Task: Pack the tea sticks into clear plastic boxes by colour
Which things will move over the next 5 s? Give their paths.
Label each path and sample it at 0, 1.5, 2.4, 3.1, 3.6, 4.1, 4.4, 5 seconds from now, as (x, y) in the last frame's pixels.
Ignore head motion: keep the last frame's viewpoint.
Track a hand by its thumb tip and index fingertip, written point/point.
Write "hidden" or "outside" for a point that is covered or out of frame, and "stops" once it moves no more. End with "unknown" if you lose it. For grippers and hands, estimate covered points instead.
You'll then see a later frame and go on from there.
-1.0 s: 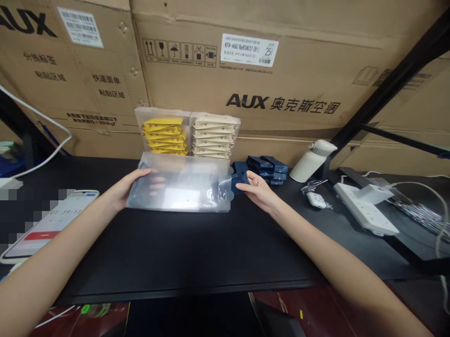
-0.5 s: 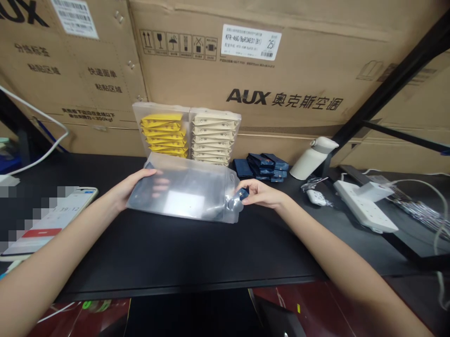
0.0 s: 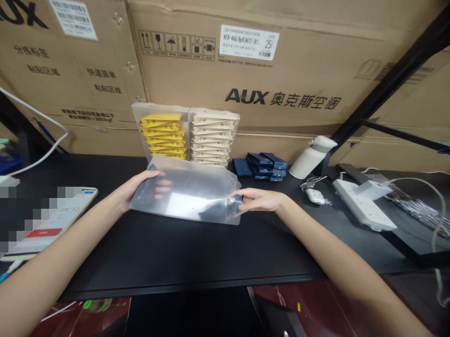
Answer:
clear plastic box: (186, 191) (228, 244) (182, 182) (182, 179) (180, 177) (182, 180) (184, 184) (191, 183)
dark blue tea stick: (219, 201) (181, 229) (143, 186) (143, 184) (142, 182) (143, 185) (145, 187) (149, 188)
dark blue tea stick: (242, 167) (242, 167) (242, 167) (251, 163) (244, 172) (236, 179) (237, 179) (222, 188)
left hand: (163, 173)/(165, 174) (200, 206)/(203, 200) (157, 171)/(163, 174) (155, 168)/(160, 171) (156, 167)/(155, 171) (158, 169)/(160, 172) (159, 170)/(162, 173) (165, 173)/(165, 173)
right hand: (239, 208)/(225, 199) (202, 233)/(192, 223) (246, 180)/(238, 176) (256, 166)/(260, 153) (251, 167)/(255, 157) (238, 177)/(241, 172) (239, 176)/(242, 176) (240, 182)/(235, 178)

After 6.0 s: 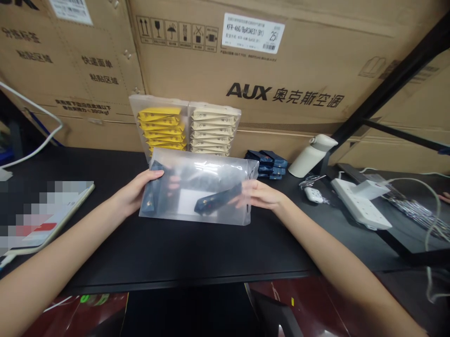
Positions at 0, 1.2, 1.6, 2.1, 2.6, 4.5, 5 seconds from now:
clear plastic box: (197, 187) (225, 230) (209, 204) (181, 184) hidden hidden hidden
dark blue tea stick: (151, 192) (176, 218) (161, 198) (137, 183) hidden hidden hidden
dark blue tea stick: (217, 200) (189, 221) (174, 201) (149, 185) hidden hidden hidden
dark blue tea stick: hidden (240, 166) (240, 166) (240, 166) (238, 176) (237, 186) (219, 206)
left hand: (167, 173)/(172, 170) (200, 201)/(201, 196) (180, 184)/(181, 182) (156, 170)/(161, 173) unknown
right hand: (243, 192)/(237, 192) (203, 231)/(196, 213) (222, 199)/(216, 203) (233, 185)/(230, 172) (234, 185)/(234, 177) (241, 193)/(238, 183) (234, 206)/(223, 197)

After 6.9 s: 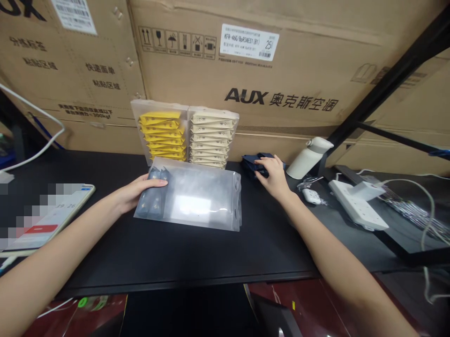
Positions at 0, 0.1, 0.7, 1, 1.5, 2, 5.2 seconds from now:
clear plastic box: (190, 195) (190, 194) (183, 181) (190, 181) (201, 199) (207, 198) (219, 220)
dark blue tea stick: (147, 193) (147, 193) (141, 183) (146, 185) (153, 196) (160, 200) (171, 208)
dark blue tea stick: (157, 197) (157, 197) (152, 188) (158, 189) (164, 200) (171, 203) (183, 210)
dark blue tea stick: (163, 183) (163, 183) (156, 177) (163, 179) (172, 191) (178, 194) (190, 203)
dark blue tea stick: (255, 163) (254, 164) (241, 179) (221, 183) (204, 197) (211, 189) (194, 211)
left hand: (172, 182)/(168, 182) (171, 182)/(168, 181) (163, 174)/(159, 172) (168, 175)/(163, 172) (176, 186)/(173, 184) (182, 187)/(179, 186) unknown
right hand: (256, 171)/(254, 164) (258, 168)/(256, 160) (248, 168)/(249, 165) (237, 179)/(240, 172) (233, 216)/(217, 195) (226, 194)/(226, 182) outside

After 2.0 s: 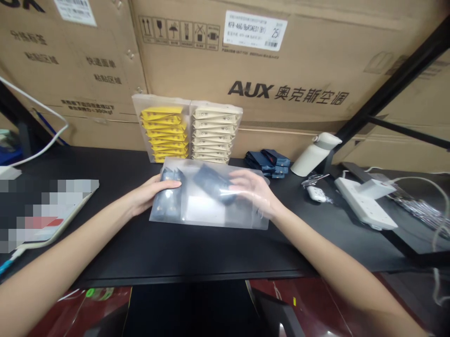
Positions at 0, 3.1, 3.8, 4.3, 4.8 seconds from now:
clear plastic box: (210, 195) (221, 217) stops
dark blue tea stick: (162, 196) (174, 204) stops
dark blue tea stick: (173, 199) (185, 206) stops
dark blue tea stick: (180, 190) (192, 200) stops
dark blue tea stick: (214, 185) (196, 207) stops
white charging cable: hidden hidden outside (80, 226) (45, 247)
right hand: (228, 191)/(229, 179) outside (91, 179)/(99, 182) (155, 179)/(146, 179) (253, 162)/(263, 174)

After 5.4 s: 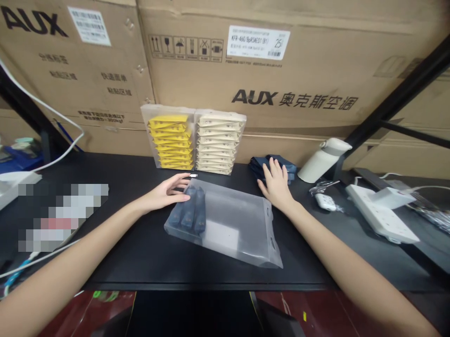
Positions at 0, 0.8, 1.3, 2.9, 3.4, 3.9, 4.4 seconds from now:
clear plastic box: (224, 223) (214, 213) (206, 194) (215, 205) (230, 218) (229, 228) (217, 218)
dark blue tea stick: (178, 209) (168, 212) (164, 199) (169, 208) (179, 224) (175, 226) (165, 216)
dark blue tea stick: (189, 212) (181, 215) (177, 201) (182, 210) (192, 226) (188, 229) (179, 219)
dark blue tea stick: (195, 205) (188, 206) (184, 194) (188, 201) (199, 217) (195, 220) (186, 210)
dark blue tea stick: (200, 213) (195, 215) (190, 202) (195, 209) (208, 229) (201, 233) (193, 223)
dark blue tea stick: hidden (282, 155) (269, 190) (235, 218) (253, 212) (210, 229) (206, 218)
left hand: (189, 198)/(192, 176) (182, 191)/(184, 176) (172, 178)/(169, 163) (183, 184)/(182, 175) (189, 197)/(191, 183) (193, 199)/(195, 188) (190, 197)/(187, 179)
right hand: (260, 179)/(261, 166) (305, 161)/(305, 161) (272, 174)/(273, 171) (254, 211)/(246, 209) (245, 194)/(247, 200) (235, 265)/(213, 232) (246, 218)/(234, 222)

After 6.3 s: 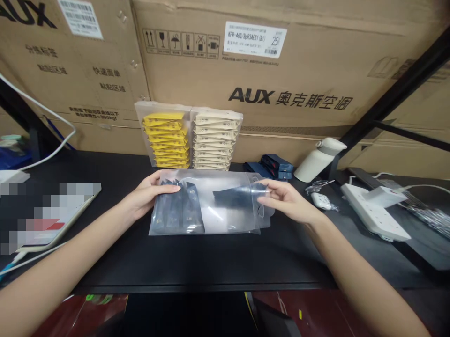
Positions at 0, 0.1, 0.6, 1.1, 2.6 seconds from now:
clear plastic box: (209, 202) (209, 204) (213, 207) (224, 219) (209, 213)
dark blue tea stick: (159, 208) (159, 208) (165, 210) (173, 221) (166, 213)
dark blue tea stick: (173, 210) (173, 210) (178, 212) (187, 222) (179, 213)
dark blue tea stick: (181, 201) (181, 202) (186, 204) (195, 213) (186, 205)
dark blue tea stick: (188, 211) (188, 211) (193, 213) (202, 224) (193, 214)
dark blue tea stick: (197, 207) (197, 207) (203, 210) (212, 218) (202, 207)
dark blue tea stick: (238, 197) (235, 205) (224, 208) (219, 226) (209, 216)
left hand: (182, 188)/(178, 174) (184, 189)/(179, 177) (188, 190)/(181, 182) (198, 200)/(190, 192) (193, 176)/(191, 175)
right hand: (258, 200)/(249, 189) (255, 209)/(246, 199) (230, 218)/(237, 209) (231, 250)/(223, 223) (261, 186)/(255, 187)

